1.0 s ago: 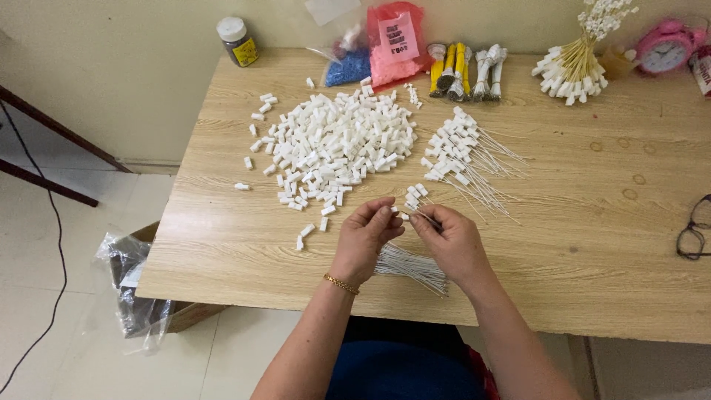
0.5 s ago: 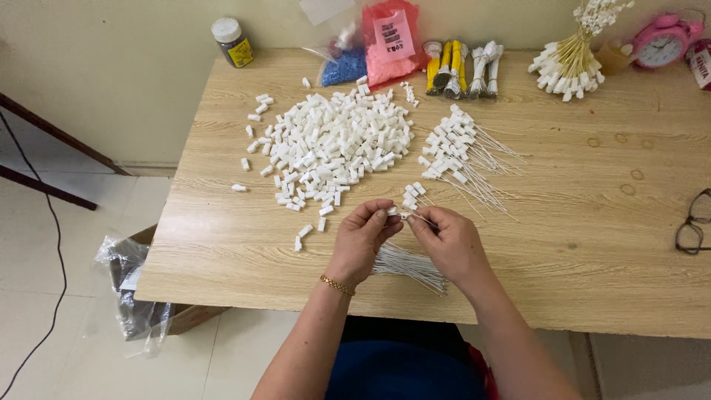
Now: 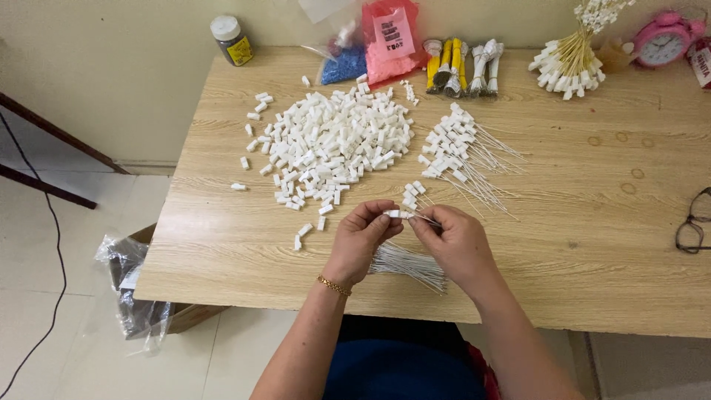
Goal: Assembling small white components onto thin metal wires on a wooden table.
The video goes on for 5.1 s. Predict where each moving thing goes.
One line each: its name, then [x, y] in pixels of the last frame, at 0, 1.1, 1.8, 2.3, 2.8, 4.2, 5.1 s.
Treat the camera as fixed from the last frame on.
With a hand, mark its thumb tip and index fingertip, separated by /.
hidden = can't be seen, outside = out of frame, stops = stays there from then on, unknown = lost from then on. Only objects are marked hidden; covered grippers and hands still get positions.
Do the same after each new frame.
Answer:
left hand: [387, 217]/[391, 203] [395, 219]/[401, 208] [342, 204]/[337, 197] [346, 210]/[347, 212] [360, 210]/[357, 203] [379, 200]/[380, 195] [393, 209]/[393, 193]
right hand: [414, 223]/[415, 226] [413, 216]/[416, 223] [422, 205]/[417, 206] [409, 216]/[401, 217] [410, 215]/[402, 214] [408, 218]/[406, 217] [407, 215]/[408, 224]

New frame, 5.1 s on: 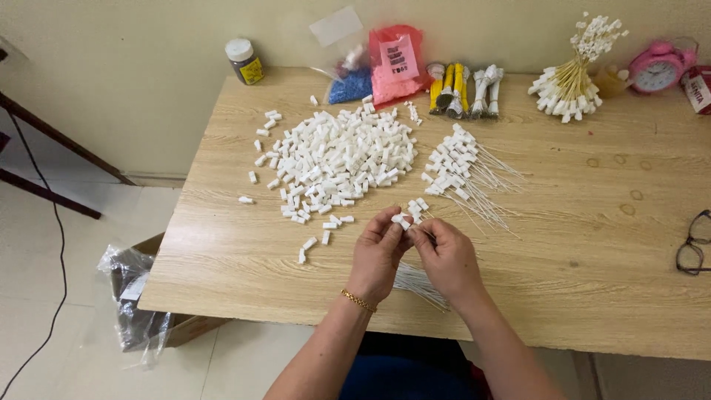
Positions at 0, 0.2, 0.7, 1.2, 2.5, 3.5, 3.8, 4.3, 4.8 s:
left hand: [398, 225]/[398, 209] [397, 224]/[396, 209] [402, 229]/[401, 215] [393, 225]/[395, 212] [386, 215]/[386, 206] [395, 219]/[393, 208] [393, 217]/[391, 206] [393, 215]/[391, 203] [397, 221]/[394, 210]

